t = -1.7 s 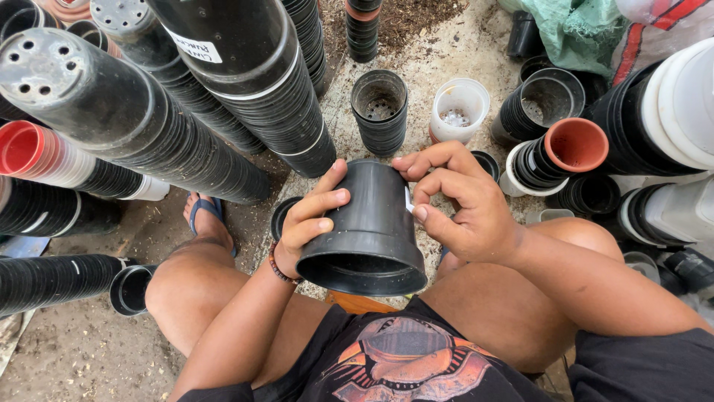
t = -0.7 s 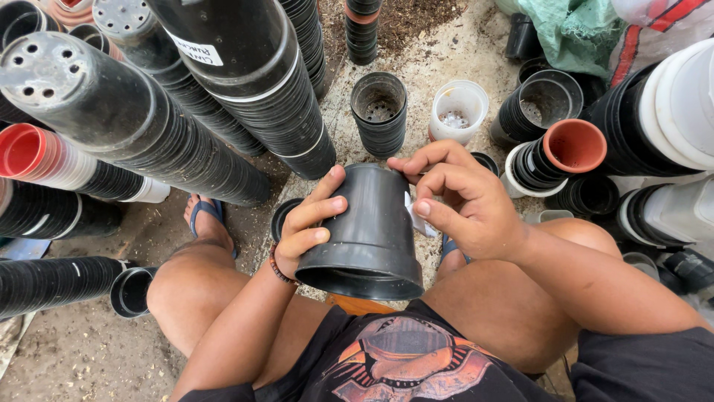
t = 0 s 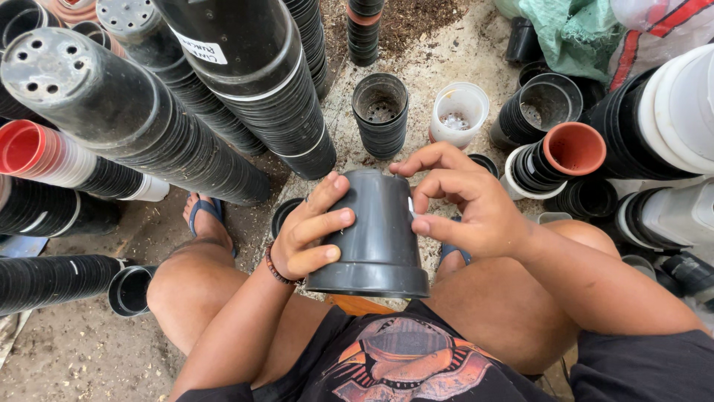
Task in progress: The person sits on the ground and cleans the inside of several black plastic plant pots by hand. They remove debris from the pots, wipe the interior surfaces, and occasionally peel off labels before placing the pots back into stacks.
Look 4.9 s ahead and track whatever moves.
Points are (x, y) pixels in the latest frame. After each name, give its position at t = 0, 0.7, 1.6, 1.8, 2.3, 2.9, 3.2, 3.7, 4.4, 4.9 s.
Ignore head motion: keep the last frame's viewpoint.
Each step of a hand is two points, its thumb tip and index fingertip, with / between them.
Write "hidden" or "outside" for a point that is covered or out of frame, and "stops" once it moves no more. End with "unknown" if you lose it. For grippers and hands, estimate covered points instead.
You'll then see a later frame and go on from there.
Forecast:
black plastic plant pot: (369, 234) (373, 240) (379, 252) (380, 254) (362, 227) (332, 194) (326, 199) (322, 206) outside (77, 317)
white sticker label: (411, 207) (418, 216) (418, 213) (413, 207) (412, 204) (400, 203) (393, 214) (389, 232) (380, 215) (422, 174)
left hand: (340, 249)/(334, 246) (351, 256)/(336, 262) (358, 264)/(344, 277) (354, 262)/(348, 280) (343, 248)/(320, 244) (357, 234)/(333, 165) (356, 246)/(325, 156) (343, 260)/(321, 153) (23, 269)/outside (102, 301)/(45, 339)
right hand: (417, 225)/(424, 215) (420, 208)/(420, 213) (422, 198)/(419, 209) (415, 212)/(422, 215) (418, 186)/(422, 197) (413, 190)/(406, 185) (416, 208)/(409, 200) (411, 231)/(405, 223) (407, 215)/(393, 202) (437, 182)/(448, 177)

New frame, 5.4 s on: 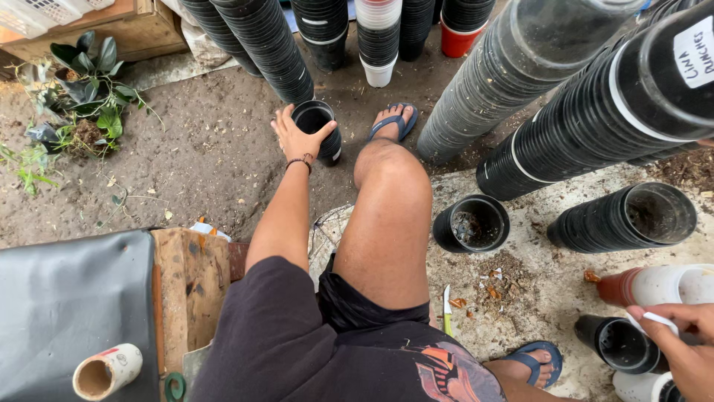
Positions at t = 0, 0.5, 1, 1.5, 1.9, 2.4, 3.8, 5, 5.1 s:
white sticker label: (655, 322) (624, 286) (631, 297) hidden hidden hidden hidden hidden hidden
black plastic plant pot: (476, 223) (476, 223) (476, 223) (476, 223) (476, 223) (469, 213) (500, 223) stops
left hand: (333, 125)/(289, 107) (601, 255)/(612, 232) (625, 280)/(644, 281) (631, 271)/(655, 242) (529, 196)/(534, 179) (465, 191)/(466, 181) (474, 249)/(496, 191) (480, 249)/(491, 193) (480, 249)/(491, 193)
right hand: (640, 316)/(643, 313) (648, 311)/(644, 282) (635, 309)/(658, 293) (677, 318)/(683, 310) outside unknown

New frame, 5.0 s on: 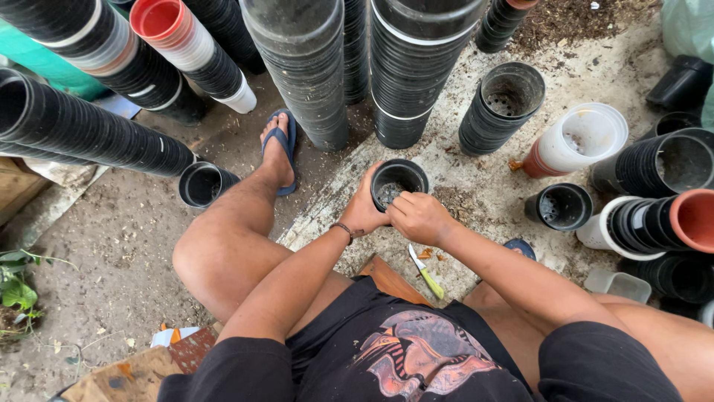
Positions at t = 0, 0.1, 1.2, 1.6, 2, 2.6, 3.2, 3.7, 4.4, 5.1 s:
black plastic plant pot: (399, 185) (398, 184) (401, 187) (401, 187) (409, 142) (459, 173) (446, 175) (437, 178) (439, 168) (472, 174)
short stack of dirty black pots: hidden hidden hidden hidden (381, 194) (389, 202) (363, 191) (353, 179) (378, 157) (374, 161)
white sticker label: hidden hidden hidden hidden (387, 156) (461, 166) (457, 171) (454, 174) (453, 160) (467, 167)
left hand: (398, 214)/(379, 160) (398, 214)/(379, 160) (390, 207)/(385, 162) (393, 211)/(382, 166) (398, 215)/(375, 173) (381, 204)/(373, 172) (340, 194)/(346, 192) (334, 181)/(336, 165) (370, 158)/(356, 123) (480, 201)/(480, 141)
right hand: (392, 219)/(397, 216) (390, 216)/(397, 215) (380, 213)/(390, 212) (381, 218)/(389, 214) (409, 175)/(422, 177) (479, 146)/(484, 162) (470, 158)/(455, 168) (461, 163)/(454, 165) (477, 158)/(465, 174) (484, 145)/(489, 169)

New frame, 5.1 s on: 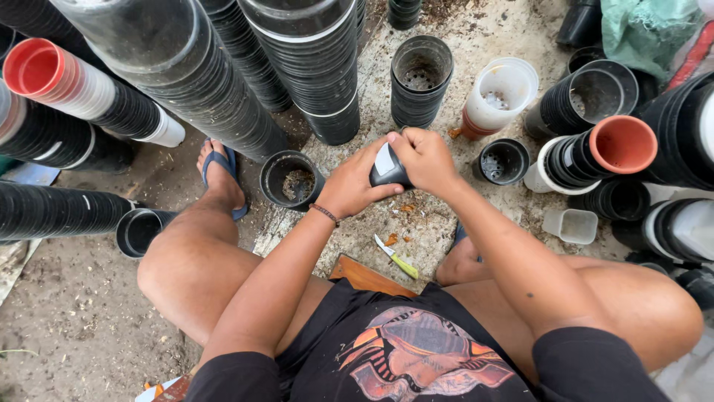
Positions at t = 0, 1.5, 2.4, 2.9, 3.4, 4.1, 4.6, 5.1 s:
black plastic plant pot: (390, 165) (426, 185) (410, 189) (410, 196) (410, 198) (402, 185) (396, 177) (394, 169)
white sticker label: (384, 160) (441, 190) (421, 194) (421, 199) (419, 200) (415, 186) (413, 183) (412, 173)
left hand: (403, 190)/(389, 132) (389, 151)/(399, 140) (387, 158)/(380, 164) (391, 163)/(381, 168) (389, 162)/(381, 170) (380, 152)/(372, 161) (387, 157)/(370, 163) (379, 154)/(361, 162)
right hand: (394, 134)/(407, 156) (440, 148)/(458, 166) (450, 172)/(451, 150) (429, 185)/(446, 174) (422, 187)/(450, 175) (399, 212)/(417, 149) (416, 171)/(409, 144) (436, 153)/(436, 149)

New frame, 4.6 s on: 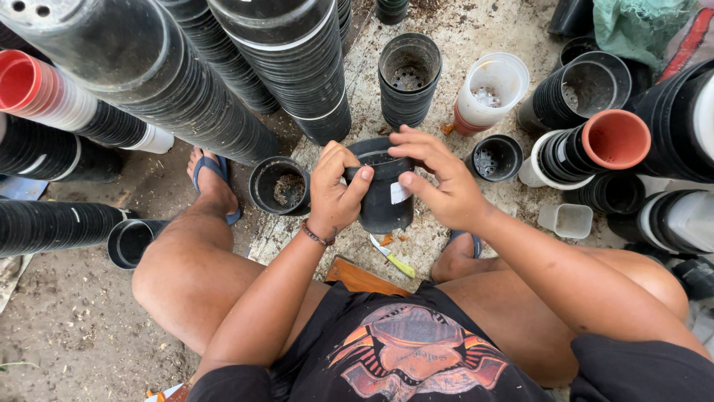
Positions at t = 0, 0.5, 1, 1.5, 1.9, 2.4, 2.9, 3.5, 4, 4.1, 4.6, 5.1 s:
left hand: (372, 167)/(355, 174) (362, 166)/(346, 174) (373, 169)/(355, 182) (372, 173)/(354, 195) (366, 170)/(349, 191) (363, 172)/(347, 193) (360, 169)/(341, 190) (361, 171)/(344, 191) (365, 173)/(348, 193) (368, 175)/(352, 195) (365, 169)/(350, 189) (372, 171)/(356, 190)
right hand: (402, 181)/(393, 154) (421, 162)/(421, 157) (404, 201)/(407, 180) (404, 200)/(405, 188) (407, 196)/(404, 185) (402, 200)/(402, 190) (402, 204)/(402, 193) (402, 205)/(402, 193) (401, 204)/(404, 193) (400, 198)/(404, 189) (412, 202)/(413, 193) (414, 197)/(416, 193)

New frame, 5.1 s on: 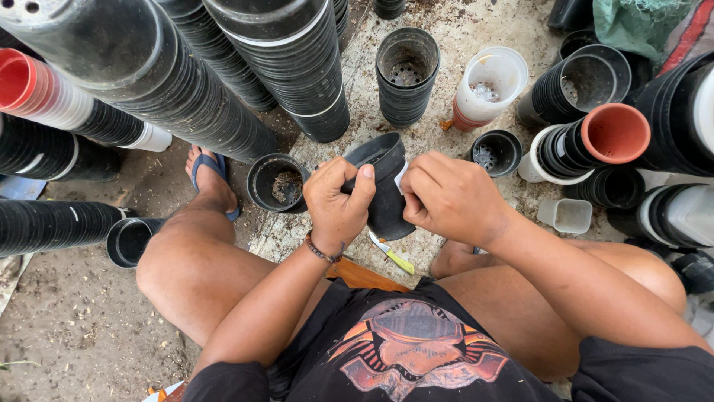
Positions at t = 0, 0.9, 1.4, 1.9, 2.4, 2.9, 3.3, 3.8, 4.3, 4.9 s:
black plastic plant pot: (379, 185) (377, 182) (371, 175) (374, 166) (395, 177) (404, 159) (399, 153) (390, 150) (394, 144) (389, 141)
white sticker label: (402, 176) (400, 174) (399, 172) (407, 162) (401, 168) (407, 169) (409, 169) (404, 168) stops
left hand: (371, 167)/(354, 187) (362, 168)/(346, 191) (361, 175)/(343, 197) (366, 187)/(353, 198) (383, 180)/(383, 169) (386, 179)/(394, 167) (384, 181)/(391, 173) (390, 186)/(394, 167) (376, 166)/(392, 156) (379, 170)/(392, 165)
right hand: (412, 194)/(414, 189) (408, 182)/(415, 178) (408, 184)/(409, 172) (418, 160)/(419, 159) (415, 171)/(420, 167) (423, 162)/(430, 162) (434, 165)/(434, 160) (404, 187)/(410, 179) (408, 177)/(418, 176) (406, 175)/(416, 169)

